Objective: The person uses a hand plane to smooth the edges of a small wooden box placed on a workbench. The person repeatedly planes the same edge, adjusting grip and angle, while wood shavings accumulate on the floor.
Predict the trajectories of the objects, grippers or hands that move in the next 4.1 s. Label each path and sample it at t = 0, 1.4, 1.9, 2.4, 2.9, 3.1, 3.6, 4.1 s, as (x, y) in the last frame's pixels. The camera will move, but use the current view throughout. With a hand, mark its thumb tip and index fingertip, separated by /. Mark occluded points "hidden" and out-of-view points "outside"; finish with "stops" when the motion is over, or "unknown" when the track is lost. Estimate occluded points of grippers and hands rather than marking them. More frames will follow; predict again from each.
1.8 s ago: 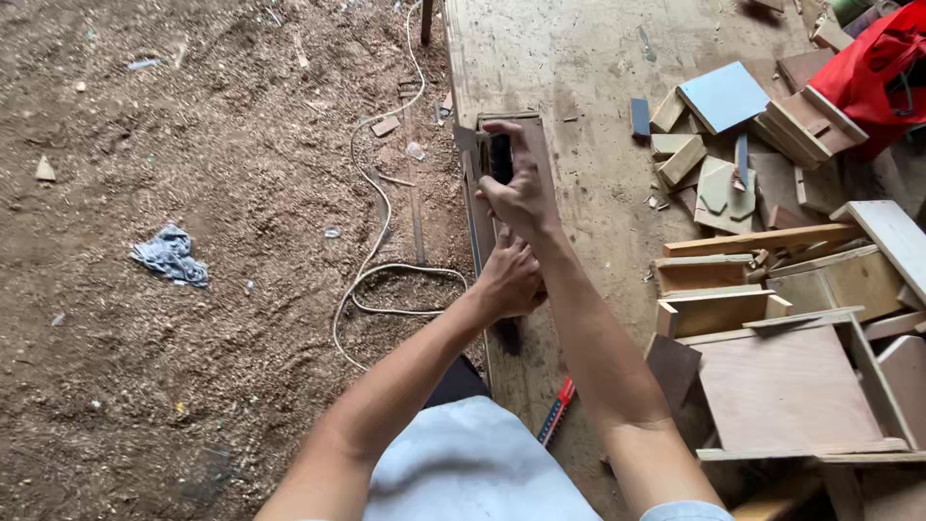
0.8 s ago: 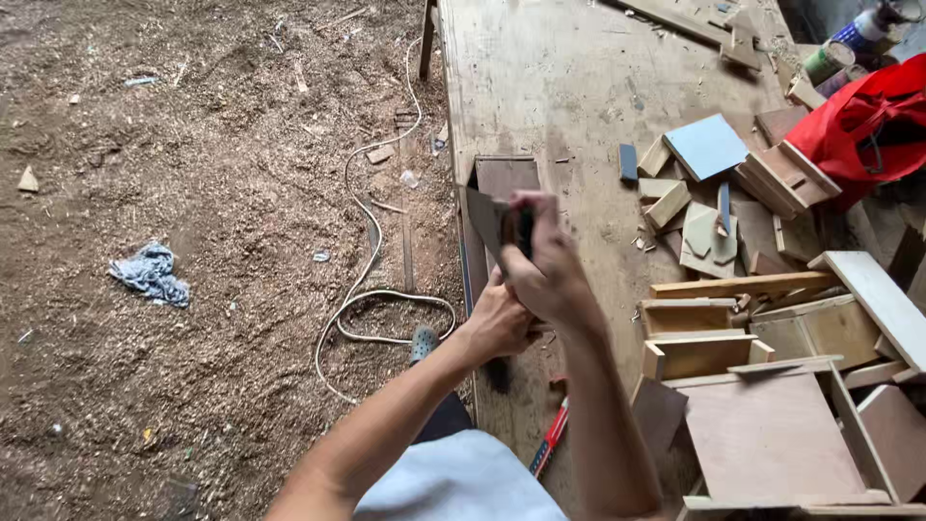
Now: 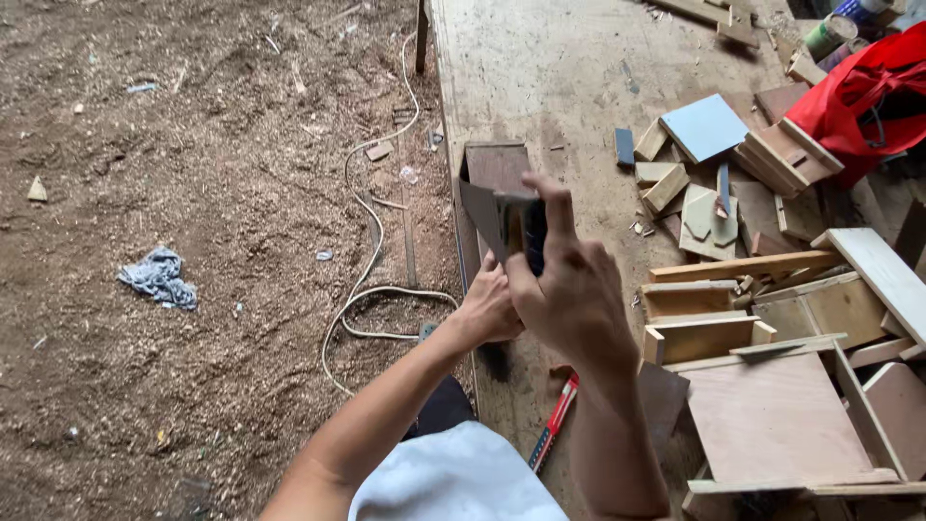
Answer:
hand saw with black and orange handle: (503, 224) (474, 203) (474, 204) (476, 213) (485, 237) (479, 227) stops
right hand: (529, 257)/(539, 188) (486, 232)/(492, 192) (484, 235)/(490, 185) (486, 245)/(495, 204) (499, 277)/(512, 232) (489, 259)/(504, 211) (481, 259)/(494, 217) (485, 254)/(495, 217)

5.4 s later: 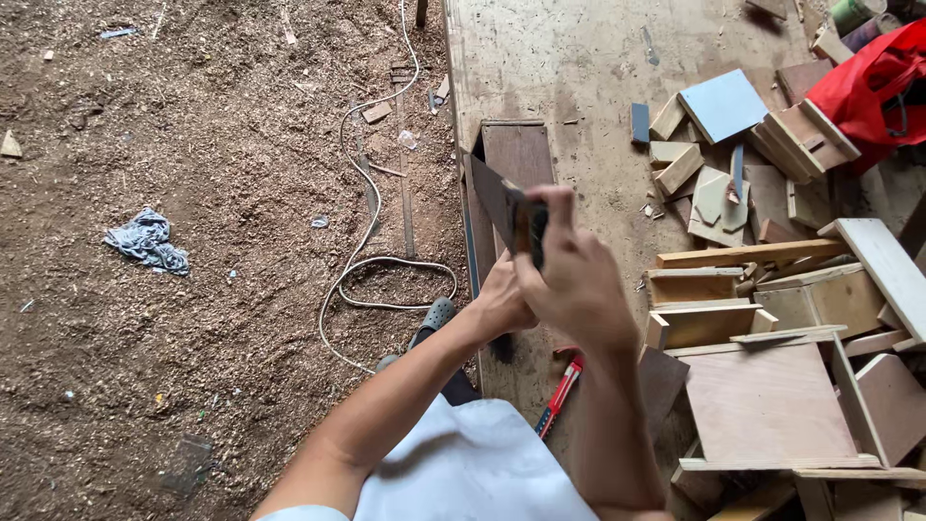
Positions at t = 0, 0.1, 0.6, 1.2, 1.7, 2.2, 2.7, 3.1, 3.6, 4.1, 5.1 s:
hand saw with black and orange handle: (511, 214) (517, 220) (519, 229) (487, 186) (484, 187) (504, 222) (518, 238) (482, 192) (487, 190) (486, 197) (516, 208)
left hand: (545, 292)/(563, 269) (546, 297)/(565, 267) (548, 300)/(567, 263) (509, 289)/(520, 293) (469, 196)/(473, 210) (469, 200)/(477, 202) (470, 203)/(467, 194) (464, 200)/(463, 191) stops
right hand: (529, 254)/(545, 203) (537, 265)/(555, 210) (536, 269)/(553, 222) (496, 222)/(507, 181) (490, 213)/(517, 169) (524, 266)/(540, 222) (535, 284)/(550, 231) (492, 228)/(506, 185) (499, 224)/(513, 184) (499, 238)/(523, 180) (547, 262)/(579, 180)

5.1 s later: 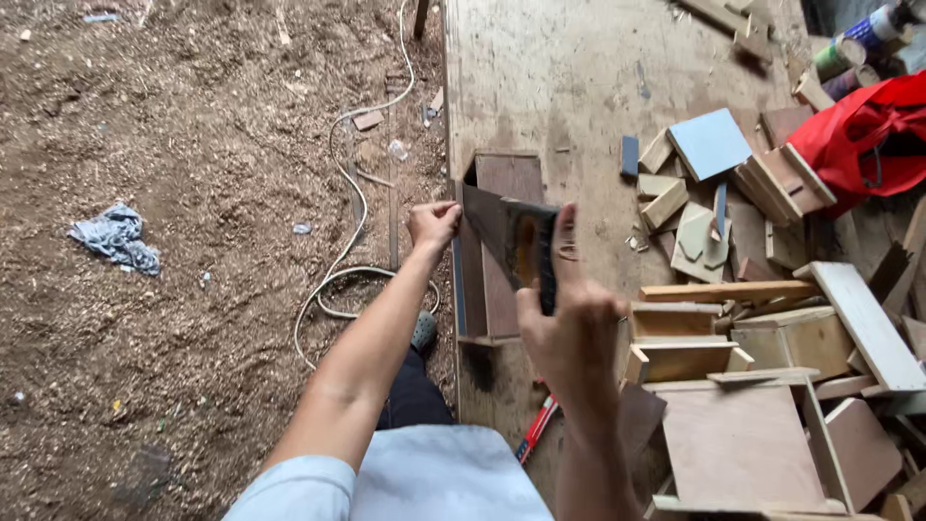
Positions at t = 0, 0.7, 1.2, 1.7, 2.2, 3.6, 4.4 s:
hand saw with black and orange handle: (512, 237) (492, 218) (486, 202) (504, 227) (507, 240) (522, 257) (508, 249)
right hand: (540, 292)/(577, 215) (501, 257)/(542, 186) (493, 228)/(518, 160) (526, 266)/(545, 211) (529, 282)/(547, 225) (548, 288)/(560, 234) (524, 271)/(540, 234)

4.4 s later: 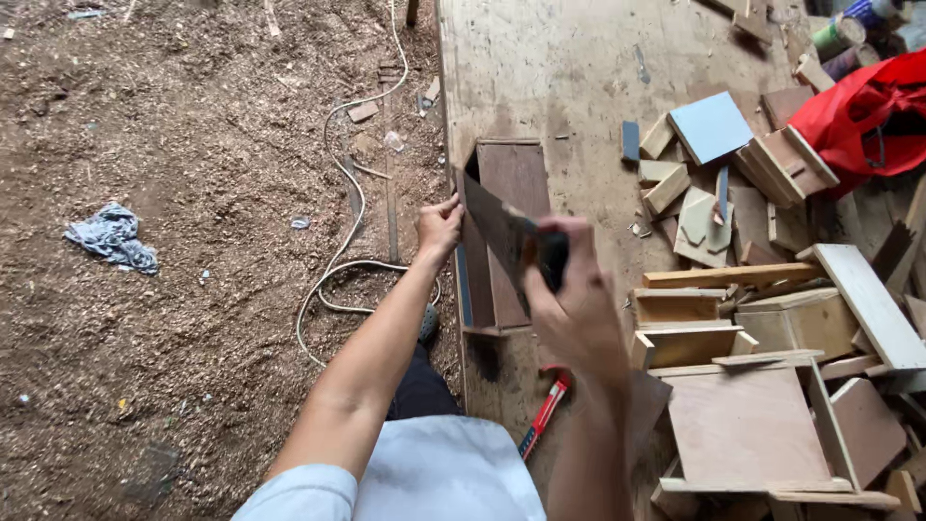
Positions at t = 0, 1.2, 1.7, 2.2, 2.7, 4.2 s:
hand saw with black and orange handle: (512, 239) (512, 205) (537, 226) (546, 228) (540, 215) (505, 200)
left hand: (459, 202)/(455, 189) (475, 202)/(473, 180) (480, 205)/(478, 195) (479, 215)/(472, 182) (485, 229)/(470, 186) (470, 228)/(465, 216)
right hand: (529, 261)/(545, 222) (512, 234)/(531, 202) (537, 261)/(556, 233) (559, 268)/(571, 228) (560, 256)/(571, 213) (529, 238)/(545, 192)

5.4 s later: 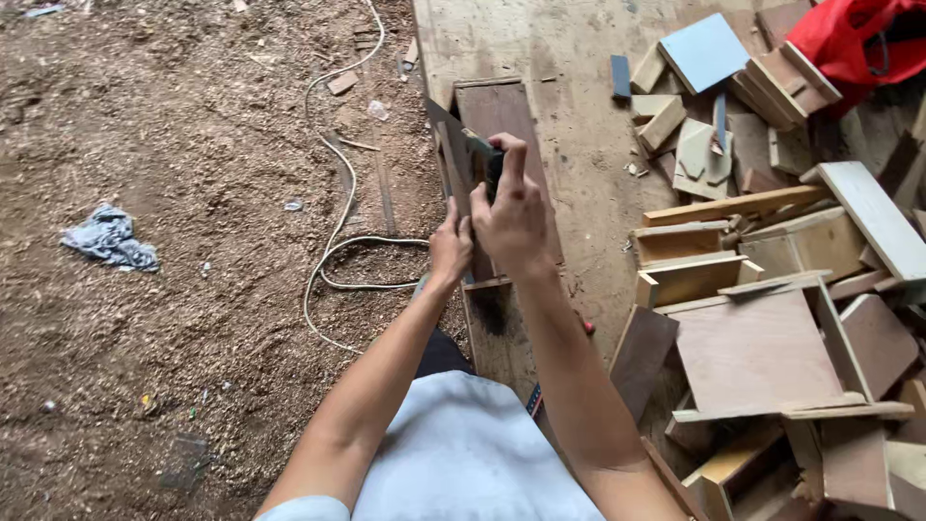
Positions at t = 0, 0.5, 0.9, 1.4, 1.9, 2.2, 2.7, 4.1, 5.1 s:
hand saw with black and orange handle: (473, 153) (502, 153) (467, 139) (474, 128) (499, 139) (463, 126) (499, 125) (510, 103) (518, 132)
left hand: (467, 218)/(451, 192) (467, 218)/(449, 196) (465, 225)/(449, 205) (467, 220)/(450, 198) (467, 220)/(449, 198) (472, 222)/(448, 198) (474, 229)/(453, 205) (467, 229)/(448, 210) (467, 228)/(453, 221)
right hand: (483, 185)/(504, 143) (536, 191)/(553, 103) (495, 165)/(503, 77) (505, 150)/(519, 71) (540, 155)/(547, 133) (489, 158)/(502, 99) (545, 148)/(551, 81) (561, 103)/outside (567, 135)/(590, 37)

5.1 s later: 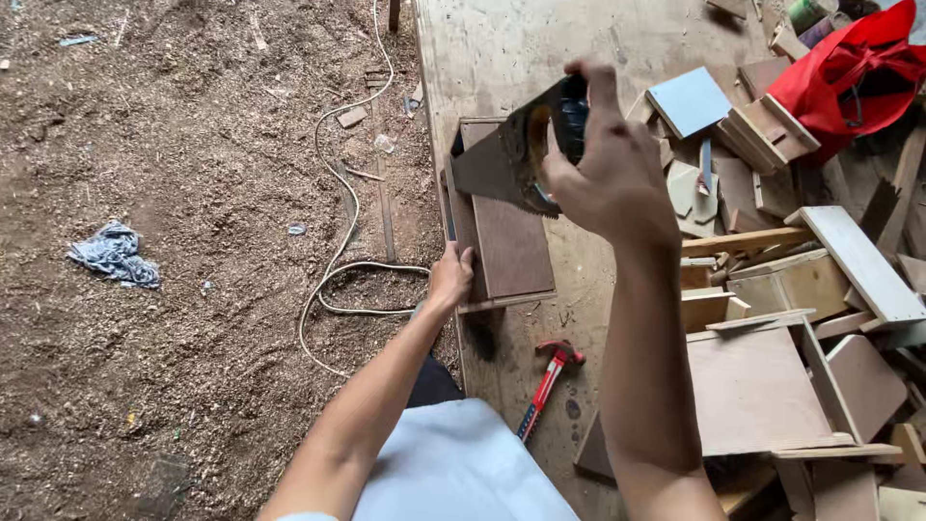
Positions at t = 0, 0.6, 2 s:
hand saw with black and orange handle: (521, 152) (526, 150) (462, 151)
right hand: (564, 155)/(584, 76) (576, 149)/(587, 56) (495, 154)/(508, 74)

